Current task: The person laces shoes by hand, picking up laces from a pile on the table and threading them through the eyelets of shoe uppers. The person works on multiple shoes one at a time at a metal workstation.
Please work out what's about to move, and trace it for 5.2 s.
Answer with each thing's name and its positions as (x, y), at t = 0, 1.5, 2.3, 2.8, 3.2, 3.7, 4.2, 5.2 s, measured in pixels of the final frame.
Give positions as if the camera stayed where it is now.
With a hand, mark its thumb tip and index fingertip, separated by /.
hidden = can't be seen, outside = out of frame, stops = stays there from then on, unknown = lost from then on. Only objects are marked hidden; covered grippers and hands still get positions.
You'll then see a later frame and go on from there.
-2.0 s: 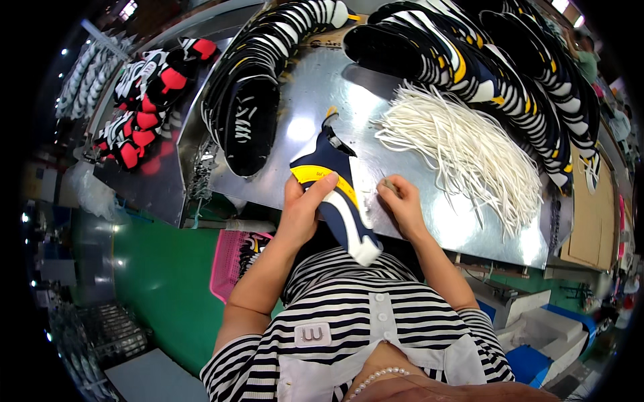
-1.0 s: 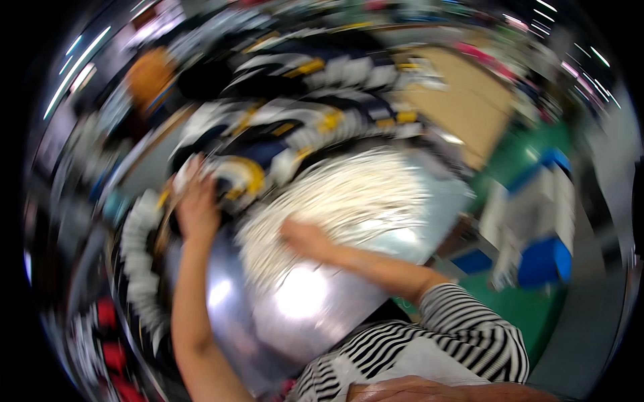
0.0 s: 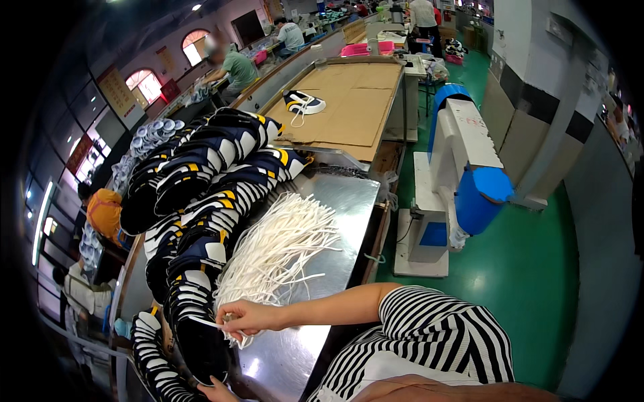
navy, white and yellow shoe upper: (204, 352) (264, 336) (261, 381) (238, 371) (243, 376) (246, 378) (247, 384) (217, 382)
white shoelace: (213, 324) (268, 346) (279, 359) (271, 361) (275, 362) (284, 368) (284, 369) (275, 358)
small lacing hook tool: hidden hidden (268, 346) (272, 348) (281, 352) (273, 357) (270, 352) hidden
left hand: (211, 377)/(199, 380) (262, 360)/(241, 347) (251, 361)/(275, 366) (248, 364)/(264, 352) (261, 365)/(267, 359) (268, 367)/(271, 360) (269, 372)/(270, 365) (230, 385)/(222, 383)
right hand: (223, 329)/(223, 330) (270, 349)/(271, 350) (263, 355)/(263, 355) (268, 359)/(271, 360) (277, 364)/(280, 362) (274, 357)/(273, 355) (273, 349)/(272, 345) (336, 358)/(336, 352)

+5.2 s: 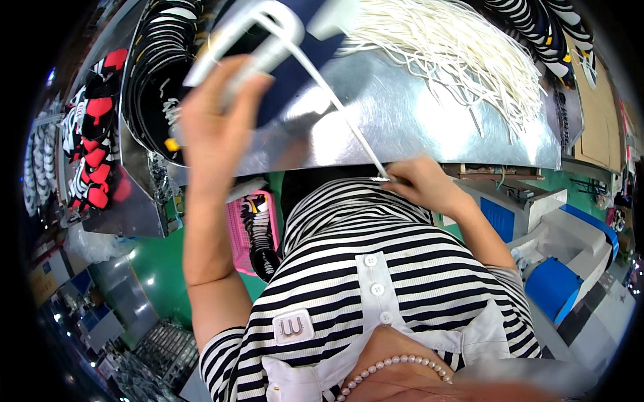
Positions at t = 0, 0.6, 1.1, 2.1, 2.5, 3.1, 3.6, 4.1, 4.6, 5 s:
navy, white and yellow shoe upper: (267, 55) (314, 107) (310, 98) (311, 100) (316, 105) (309, 104) (314, 109) (311, 117) (315, 117) (320, 106)
white shoelace: (337, 104) (360, 118) (350, 113) (344, 88) (345, 159) (345, 149) (344, 140) (340, 149) (344, 149) (300, 91)
small lacing hook tool: hidden (390, 102) (370, 90) (420, 80) (441, 77) (396, 87) (391, 99) (389, 102) (392, 104) (409, 92)
left hand: (265, 78)/(254, 63) (322, 130)/(320, 112) (344, 113)/(332, 110) (333, 125)/(338, 108) (329, 150)/(336, 138) (341, 123)/(336, 130) (331, 107)/(332, 105) (333, 129)/(327, 129) (331, 111)/(331, 111) (229, 102)/(222, 102)
right hand: (386, 184)/(391, 179) (363, 108)/(359, 103) (353, 85)/(354, 76) (342, 114)/(351, 103) (424, 83)/(428, 75) (362, 104)/(373, 75) (364, 106)/(372, 98) (360, 111)/(369, 99) (364, 108)/(373, 101) (383, 90)/(386, 84)

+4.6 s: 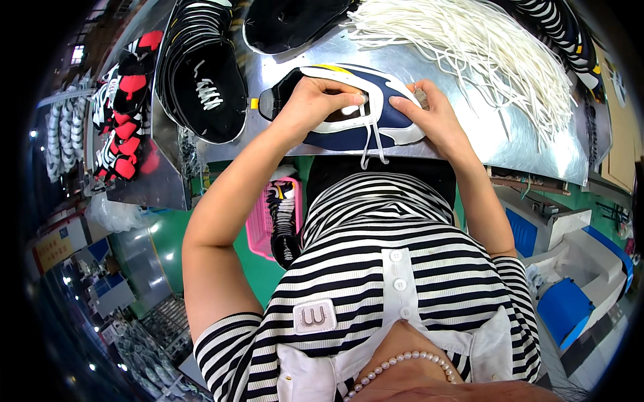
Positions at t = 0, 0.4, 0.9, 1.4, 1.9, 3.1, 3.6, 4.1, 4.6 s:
navy, white and yellow shoe upper: (344, 106) (350, 95) (364, 99) (371, 97) (366, 91) (363, 95) (362, 94) (357, 106) (356, 108)
white shoelace: (370, 139) (331, 79) (265, 98) (392, 111) (400, 110) (392, 122) (399, 116) (394, 113) (380, 113)
small lacing hook tool: (421, 98) (438, 88) (456, 93) (454, 93) (428, 91) hidden hidden hidden (407, 68)
left hand: (360, 101)/(360, 101) (260, 84)/(254, 83) (134, 130)/(130, 136) (354, 82)/(352, 79) (366, 99)/(357, 85) (378, 101)/(376, 103) (374, 100)/(377, 102) (345, 119)/(354, 121) (363, 141)/(358, 134)
right hand: (392, 100)/(403, 95) (411, 83)/(416, 79) (432, 90)/(436, 81) (432, 88)/(449, 77) (404, 89)/(400, 85) (399, 106)/(402, 100) (397, 75)/(397, 70) (386, 72)/(391, 66) (393, 67)/(397, 57)

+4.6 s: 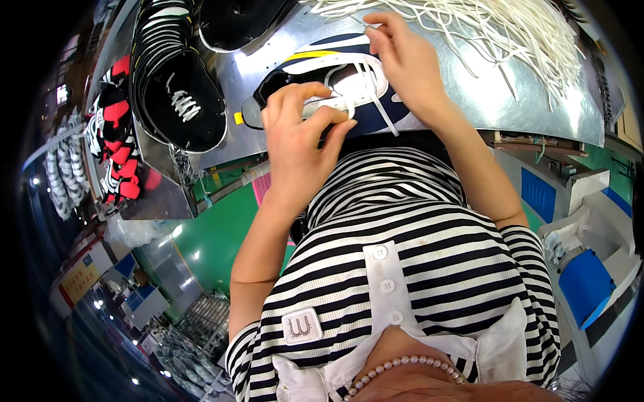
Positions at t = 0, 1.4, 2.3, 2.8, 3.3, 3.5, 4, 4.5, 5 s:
navy, white and yellow shoe upper: (332, 88) (331, 85) (327, 100) (327, 103) (331, 99) (331, 101) (334, 86) (336, 66) (328, 30)
white shoelace: (360, 88) (358, 93) (357, 98) (358, 102) (354, 104) (354, 107) (353, 85) (359, 63) (364, 43)
small lacing hook tool: (383, 32) (413, 89) (365, 64) (360, 65) (381, 56) (390, 52) (410, 46) (396, 131) (411, 77)
left hand: (347, 123)/(339, 116) (348, 110)/(332, 94) (349, 113)/(307, 72) (336, 93)/(313, 77) (339, 103)/(322, 74) (331, 103)/(318, 72) (313, 104)/(301, 80) (347, 81)/(335, 69) (349, 78)/(343, 63)
right hand: (367, 34)/(370, 22) (398, 96)/(400, 84) (337, 78)/(336, 69) (344, 74)/(343, 64) (346, 91)/(350, 76) (350, 87)/(355, 73) (385, 49)/(393, 45) (397, 138)/(395, 131) (376, 87)/(375, 98)

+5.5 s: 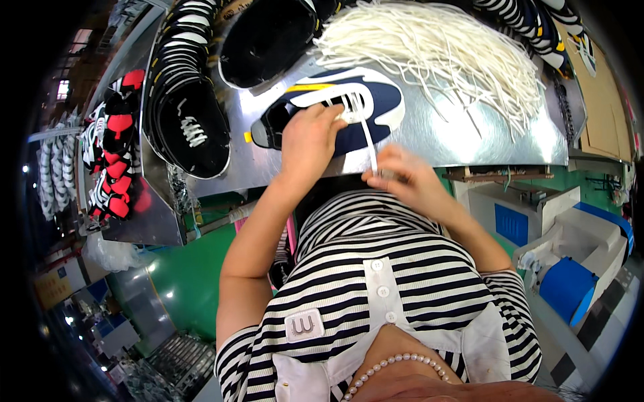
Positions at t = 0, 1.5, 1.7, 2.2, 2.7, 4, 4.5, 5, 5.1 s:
navy, white and yellow shoe upper: (334, 107) (336, 116) (333, 117) (324, 126) (336, 128) (325, 136) (322, 133) (328, 138) (330, 139)
white shoelace: (360, 119) (355, 120) (352, 118) (343, 146) (364, 136) (355, 138) (339, 141) (345, 141) (347, 140)
small lacing hook tool: (387, 175) hidden hidden hidden hidden (374, 122) (369, 117) (364, 112) (371, 106)
left hand: (344, 123)/(340, 109) (353, 143)/(343, 132) (347, 143)/(340, 135) (338, 152)/(338, 147) (346, 158)/(344, 148) (337, 128)/(322, 109) (332, 132)/(326, 106) (331, 136)/(319, 110) (329, 142)/(320, 113)
right hand: (368, 175)/(367, 171) (359, 134)/(368, 127) (360, 142)/(370, 127) (358, 141)/(355, 130) unknown

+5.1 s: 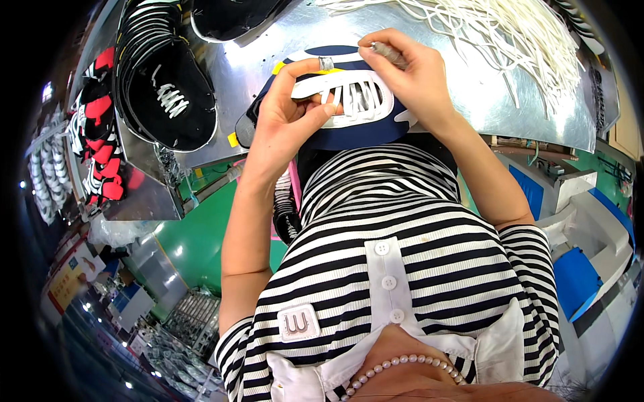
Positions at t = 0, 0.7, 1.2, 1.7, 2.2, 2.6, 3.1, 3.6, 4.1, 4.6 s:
navy, white and yellow shoe upper: (337, 96) (330, 95) (329, 87) (327, 86) (330, 82) (331, 81) (336, 97) (343, 93) (343, 88) (215, 111)
white shoelace: (358, 96) (343, 98) (353, 84) (351, 77) (357, 79) (355, 78) (364, 88) (364, 88) (371, 83) hidden
small lacing hook tool: (389, 55) (372, 103) (416, 125) (381, 92) (371, 117) (384, 87) (400, 53) (399, 62) (427, 53) (355, 51)
left hand: (335, 100)/(323, 64) (327, 76)/(322, 58) (325, 118)/(303, 84) (344, 117)/(330, 101) (345, 112)/(329, 97) (350, 120)/(347, 103) (341, 137)/(324, 120) (341, 91)/(325, 78) (306, 152)/(275, 132) (246, 133)/(243, 114)
right hand: (363, 56)/(363, 48) (355, 110)/(344, 106) (376, 124)/(376, 114) (345, 93)/(346, 93) (373, 118)/(380, 118) (360, 109)/(369, 104) (377, 57)/(384, 52) (390, 74)/(392, 67) (411, 56)/(409, 50) (354, 60)/(346, 53)

